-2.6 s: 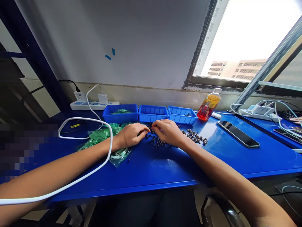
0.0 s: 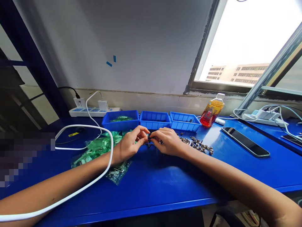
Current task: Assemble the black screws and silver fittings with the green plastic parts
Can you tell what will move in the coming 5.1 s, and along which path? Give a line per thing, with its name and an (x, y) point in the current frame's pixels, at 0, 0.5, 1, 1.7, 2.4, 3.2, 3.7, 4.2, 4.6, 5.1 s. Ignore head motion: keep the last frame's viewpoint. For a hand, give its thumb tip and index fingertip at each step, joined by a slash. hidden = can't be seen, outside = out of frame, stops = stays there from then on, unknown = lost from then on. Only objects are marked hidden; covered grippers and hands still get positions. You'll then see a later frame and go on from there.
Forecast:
black screw with silver fitting: (149, 139) (149, 143) (150, 144) (151, 145) (150, 145) (149, 146) (148, 144) stops
left hand: (149, 137)/(149, 134) (147, 142)/(150, 138) (148, 146)/(149, 149) (148, 145)/(149, 150) (147, 145)/(148, 150) (147, 146)/(146, 153) (146, 143)/(145, 150) (147, 143)/(144, 150) (147, 144)/(147, 145) (146, 145)/(145, 146)
right hand: (151, 139)/(149, 139) (150, 146)/(149, 146) (153, 144)/(152, 143) (151, 147)/(152, 146) (149, 148)/(151, 146) (149, 146)/(151, 147) (150, 145)/(150, 145) (150, 145)/(150, 144) (152, 145)/(150, 145) (151, 144)/(150, 141)

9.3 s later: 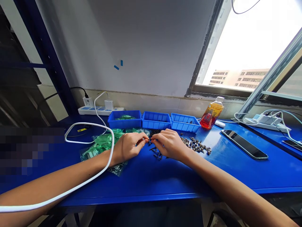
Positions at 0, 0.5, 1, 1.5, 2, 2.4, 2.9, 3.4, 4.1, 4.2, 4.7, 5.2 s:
black screw with silver fitting: (150, 140) (150, 141) (150, 141) (151, 140) (150, 140) (150, 140) (151, 141) (172, 122) hidden hidden hidden hidden
left hand: (145, 140)/(147, 143) (148, 142)/(148, 141) (148, 141)/(146, 145) (148, 141)/(149, 142) (146, 140)/(145, 143) (148, 142)/(146, 144) (148, 142)/(150, 144) (145, 146)/(147, 148) (145, 144)/(145, 146) (145, 144)/(145, 147) (147, 147)/(148, 146) (147, 149)/(148, 147)
right hand: (152, 140)/(151, 141) (152, 140)/(153, 141) (152, 140)/(152, 140) (152, 139)/(153, 139) (152, 140)/(153, 140) (152, 139)/(154, 141) (153, 140)/(151, 140) (172, 122)/(171, 121) (163, 133)/(161, 133) (166, 136)/(163, 137) (161, 141)/(158, 142) (166, 144)/(160, 143)

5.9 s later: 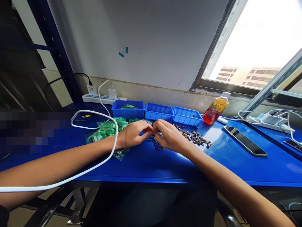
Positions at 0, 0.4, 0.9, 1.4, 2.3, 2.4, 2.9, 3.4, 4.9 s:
black screw with silver fitting: (153, 131) (146, 122) (148, 122) (146, 121) (147, 122) (147, 122) (148, 122) (148, 123) (198, 107)
left hand: (152, 133)/(151, 134) (150, 120)/(145, 127) (150, 123)/(148, 127) (150, 123)/(145, 131) (149, 122)/(146, 130) (149, 122)/(147, 130) (149, 123)/(147, 124) (150, 124)/(147, 124) (149, 131)/(154, 134)
right hand: (157, 132)/(154, 135) (148, 122)/(145, 125) (149, 122)/(147, 123) (146, 123)/(144, 123) (148, 124)/(146, 123) (149, 124)/(147, 123) (148, 123)/(148, 123) (148, 123)/(148, 122) (199, 106)/(197, 110)

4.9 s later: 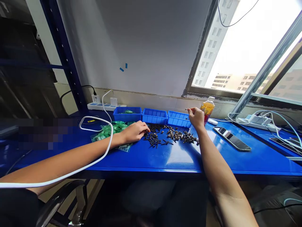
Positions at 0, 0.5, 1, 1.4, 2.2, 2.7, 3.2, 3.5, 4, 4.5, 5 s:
black screw with silver fitting: (187, 110) (178, 111) hidden hidden hidden hidden hidden hidden hidden hidden hidden
left hand: (146, 131)/(150, 134) (144, 131)/(146, 132) (144, 127)/(146, 125) (143, 126)/(146, 124) (145, 127)/(144, 127) (145, 127)/(144, 127) (146, 127)/(145, 128) stops
right hand: (188, 109)/(187, 112) (177, 112)/(176, 114) (148, 126)/(147, 127) stops

